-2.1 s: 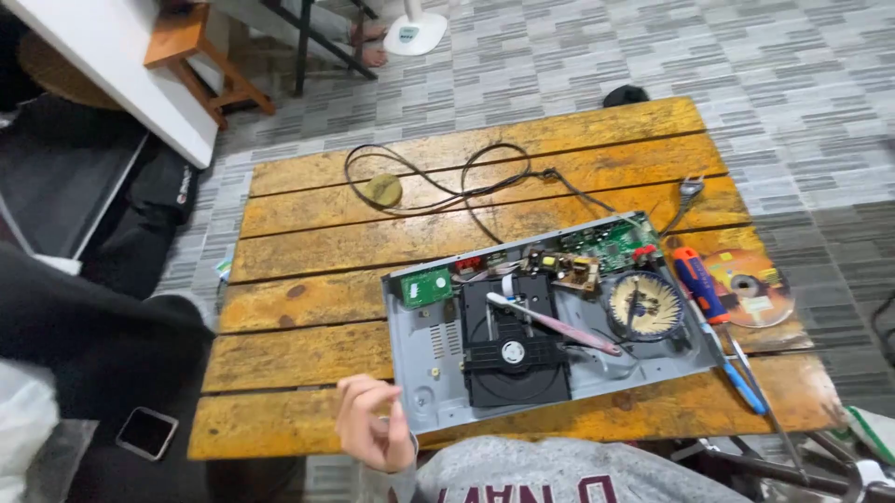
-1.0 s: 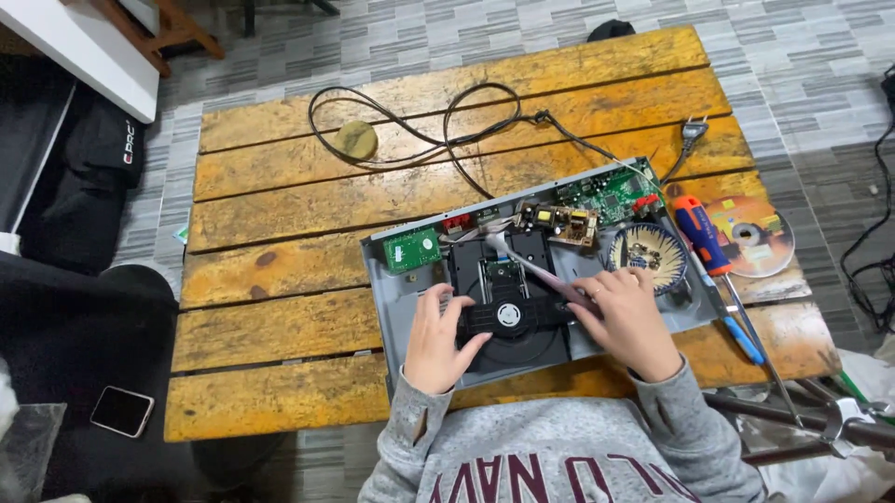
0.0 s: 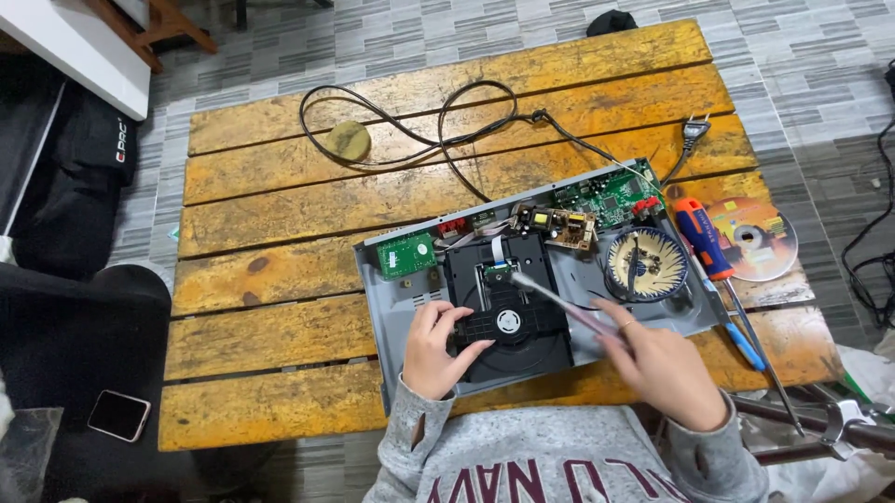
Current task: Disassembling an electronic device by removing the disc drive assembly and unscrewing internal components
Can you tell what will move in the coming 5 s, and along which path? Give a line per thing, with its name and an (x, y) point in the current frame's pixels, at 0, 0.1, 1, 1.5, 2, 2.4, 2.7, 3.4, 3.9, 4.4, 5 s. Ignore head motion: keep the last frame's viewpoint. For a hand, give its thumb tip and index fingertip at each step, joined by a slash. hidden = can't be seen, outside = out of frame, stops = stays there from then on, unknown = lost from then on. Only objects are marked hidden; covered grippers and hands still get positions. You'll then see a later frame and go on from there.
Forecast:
pink and white toothbrush: (571, 309) (571, 304) (574, 291) (506, 295) (580, 282) (573, 285) (583, 300) (565, 273) (570, 305) (593, 309) (592, 294)
right hand: (601, 342)/(598, 310) (605, 335)/(596, 293) (602, 326)/(582, 295) (543, 329)/(524, 294) (607, 326)/(595, 292) (614, 327)/(594, 295) (626, 337)/(603, 310) (603, 309)/(584, 278) (608, 336)/(585, 305) (632, 343)/(605, 314) (631, 329)/(605, 300)

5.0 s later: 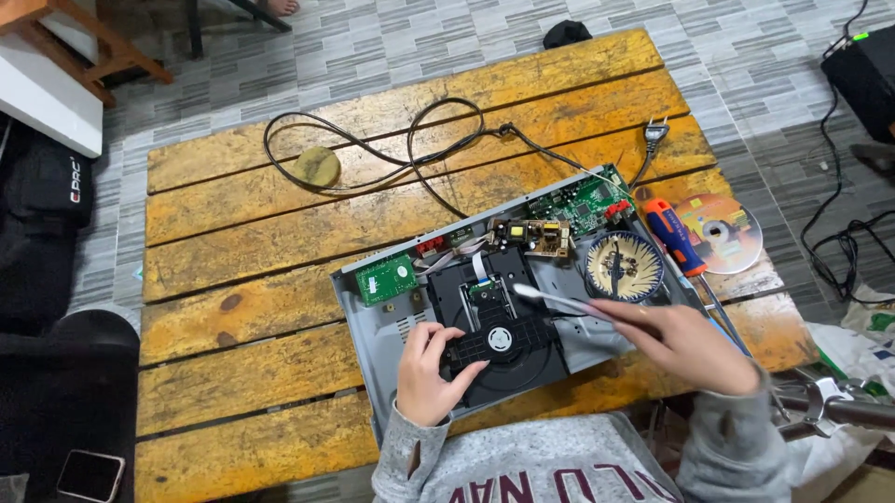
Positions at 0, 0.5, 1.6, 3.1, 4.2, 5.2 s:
pink and white toothbrush: (578, 306) (564, 304) (551, 318) (523, 246) (497, 301) (509, 301)
black disc drive assembly: (495, 326) (497, 327) (494, 329) (435, 251) (456, 261) (458, 260)
left hand: (481, 363)/(460, 338) (482, 364)/(461, 339) (501, 396)/(471, 338) (394, 266)/(410, 243) (404, 288)/(427, 252) (399, 280)/(423, 263)
right hand: (617, 335)/(589, 308) (606, 330)/(577, 304) (594, 341)/(567, 313) (540, 296)/(533, 251) (518, 345)/(509, 305) (517, 345)/(517, 309)

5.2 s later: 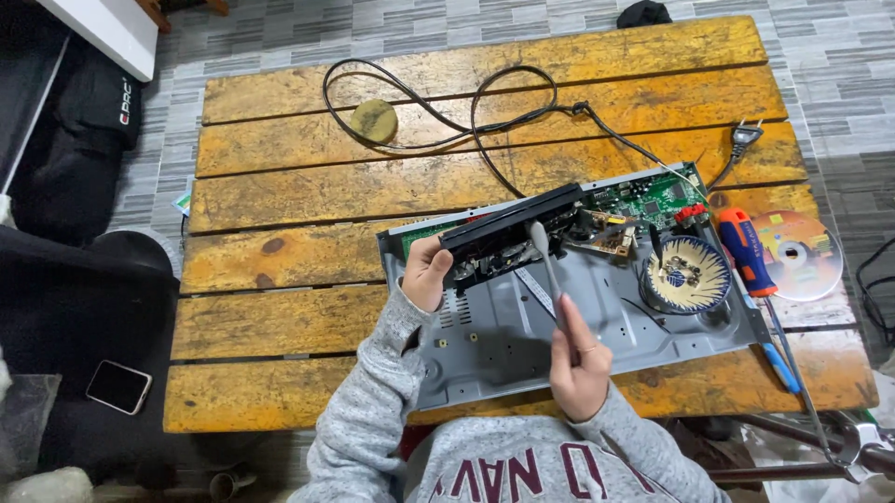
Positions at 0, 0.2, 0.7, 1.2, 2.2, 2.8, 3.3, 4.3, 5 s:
pink and white toothbrush: (555, 289) (548, 291) (509, 305) (532, 298) (543, 300) (528, 302) (583, 280) (562, 288) (529, 301)
black disc drive assembly: (509, 239) (503, 239) (496, 244) (501, 241) (503, 242) (506, 245) (510, 249) (529, 251) (498, 231)
left hand: (448, 251)/(471, 237) (440, 248)/(442, 263) (436, 252)/(446, 258) (442, 252)/(460, 248) (444, 253)/(440, 268) (451, 258)/(475, 235) (453, 256)/(473, 256) (471, 273)/(497, 244) (458, 232)/(465, 223)
right hand: (556, 335)/(563, 299) (556, 339)/(561, 301) (528, 350)/(521, 313) (551, 348)/(550, 307) (548, 346)/(552, 307) (545, 351)/(549, 308) (574, 328)/(577, 292) (565, 339)/(567, 299) (557, 335)/(545, 301)

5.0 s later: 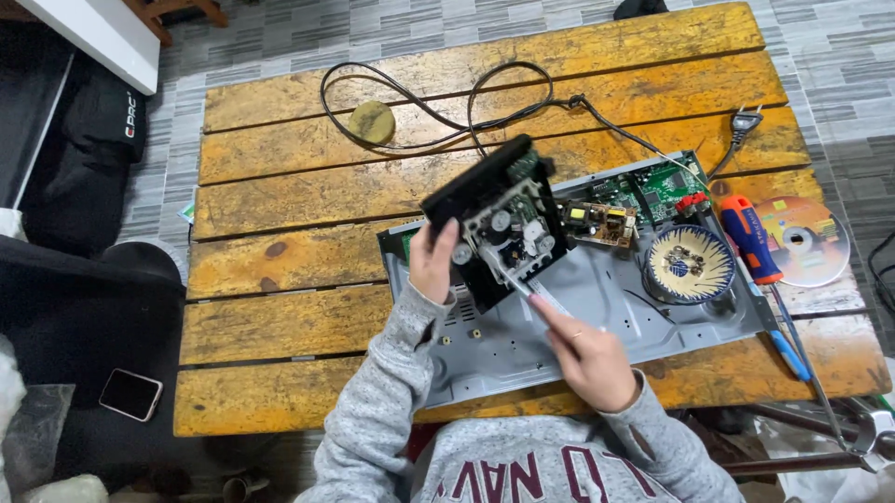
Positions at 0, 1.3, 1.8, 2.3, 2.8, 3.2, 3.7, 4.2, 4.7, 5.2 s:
pink and white toothbrush: (531, 296) (573, 274) (581, 281) (562, 291) (539, 298) (544, 299) (551, 292) (545, 296) (678, 263) (659, 260)
black disc drive assembly: (498, 226) (493, 236) (494, 241) (496, 240) (501, 243) (500, 246) stops
left hand: (458, 229)/(464, 220) (431, 221)/(443, 216) (438, 219)/(449, 227) (438, 216)/(444, 212) (445, 218)/(456, 232) (443, 221)/(454, 218) (445, 221)/(458, 230) (448, 223)/(462, 223) (448, 227)/(460, 230) (455, 235)/(460, 245)
right hand: (561, 330)/(547, 296) (594, 315)/(579, 283) (608, 320)/(594, 282) (585, 331)/(572, 296) (565, 333)/(551, 297) (570, 333)/(556, 301) (576, 330)/(562, 293) (570, 336)/(554, 297) (675, 314)/(686, 265) (659, 309)/(669, 275)

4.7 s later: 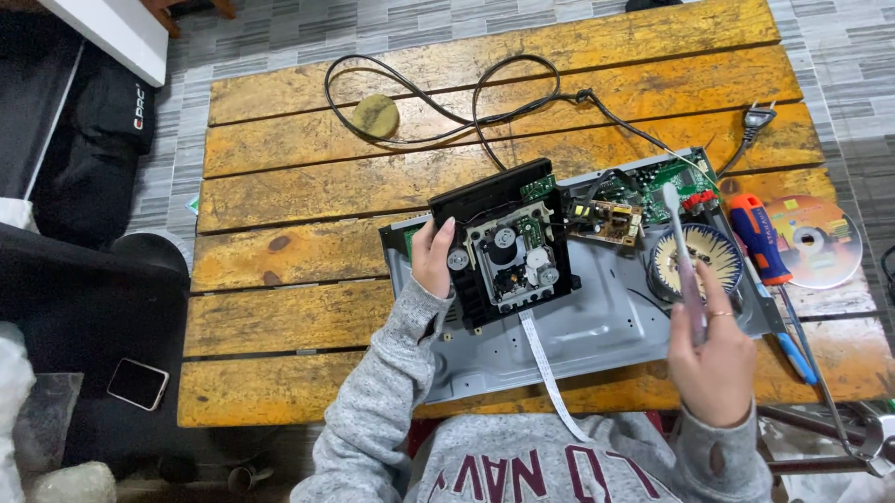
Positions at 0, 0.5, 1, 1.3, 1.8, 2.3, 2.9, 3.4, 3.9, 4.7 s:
pink and white toothbrush: (685, 263) (666, 259) (626, 257) (569, 262) (572, 268) (539, 288) (546, 304) (536, 329) (545, 330) (614, 327)
black disc drive assembly: (503, 245) (506, 248) (511, 249) (511, 249) (510, 250) (508, 251) (522, 251) (521, 253) (521, 252) (510, 249)
left hand: (450, 223)/(462, 226) (457, 231)/(463, 242) (464, 235)/(471, 235) (466, 238)/(474, 233) (466, 237)/(473, 236) (462, 238)/(471, 234) (460, 236)/(472, 222) (462, 236)/(479, 226) (474, 243)/(481, 231) (480, 249)/(472, 221)
right hand: (681, 315)/(693, 265) (664, 309)/(676, 275) (624, 321)/(623, 280) (579, 320)/(575, 283) (585, 322)/(574, 292) (568, 328)/(551, 303) (574, 319)/(575, 314) (572, 333)/(571, 323) (583, 339)/(585, 331) (663, 338)/(666, 322)

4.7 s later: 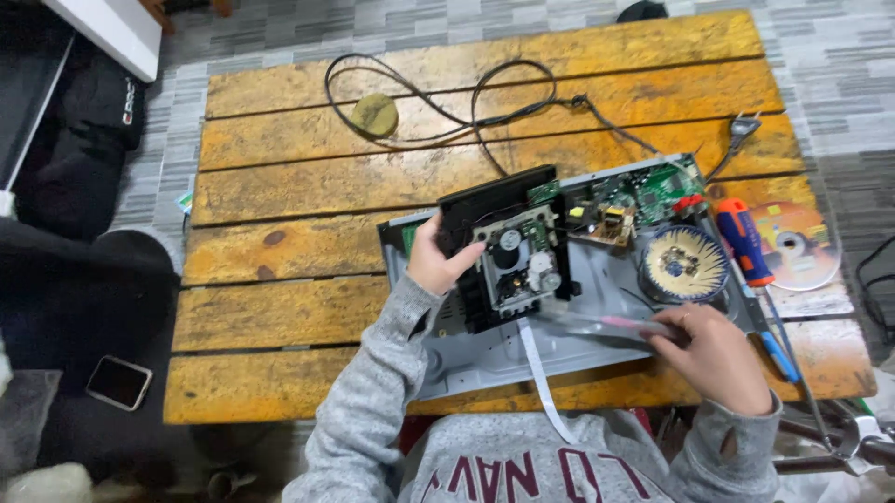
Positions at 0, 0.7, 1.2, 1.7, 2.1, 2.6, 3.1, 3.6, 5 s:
pink and white toothbrush: (610, 323) (635, 313) stops
black disc drive assembly: (508, 249) (488, 237) (496, 239) (510, 239) (548, 227) (538, 217) (529, 208) (522, 200) (518, 232)
orange and blue long screwdriver: (773, 306) (773, 305) (812, 298) (791, 296) (746, 291) (761, 288) (737, 279) (730, 281) (788, 300)
left hand: (478, 248)/(470, 221) (463, 235)/(452, 211) (467, 234)/(458, 206) (473, 222)/(470, 208) (501, 230)/(496, 203) (493, 238)/(483, 210) (497, 232)/(474, 207) (501, 235)/(475, 206) (477, 254)/(463, 224)
right hand: (655, 338)/(658, 323) (784, 325)/(802, 320) (821, 308)/(808, 318) unknown

